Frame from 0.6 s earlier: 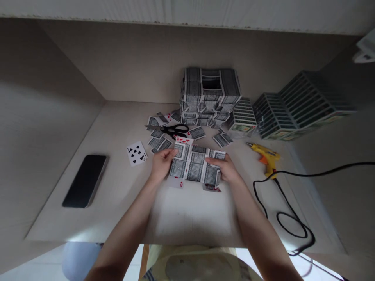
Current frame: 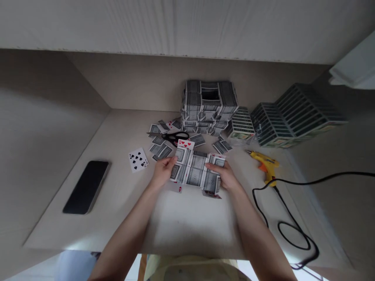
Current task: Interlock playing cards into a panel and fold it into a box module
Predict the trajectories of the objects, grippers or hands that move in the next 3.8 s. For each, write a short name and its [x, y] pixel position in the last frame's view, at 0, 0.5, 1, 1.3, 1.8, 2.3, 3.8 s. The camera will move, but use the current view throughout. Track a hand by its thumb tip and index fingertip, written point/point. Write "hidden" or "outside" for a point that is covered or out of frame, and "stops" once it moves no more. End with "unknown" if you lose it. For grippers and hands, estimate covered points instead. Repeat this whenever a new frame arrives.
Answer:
interlocked playing card panel: [196, 169] [194, 166] [193, 169] [192, 162] [165, 163] [158, 176] [180, 191]
red hearts playing card: hidden hidden hidden hidden [189, 157] [189, 157] [208, 156]
left hand: [178, 158]/[176, 168] [180, 164]/[179, 151] [177, 161]/[179, 157] [175, 161]/[176, 147] [151, 151]/[150, 148] [158, 153]/[161, 153] [173, 159]/[167, 147]
right hand: [207, 166]/[207, 161] [207, 163]/[203, 157] [201, 166]/[200, 160] [206, 161]/[206, 154] [204, 178]/[193, 162] [178, 183]/[174, 171] [204, 162]/[213, 150]

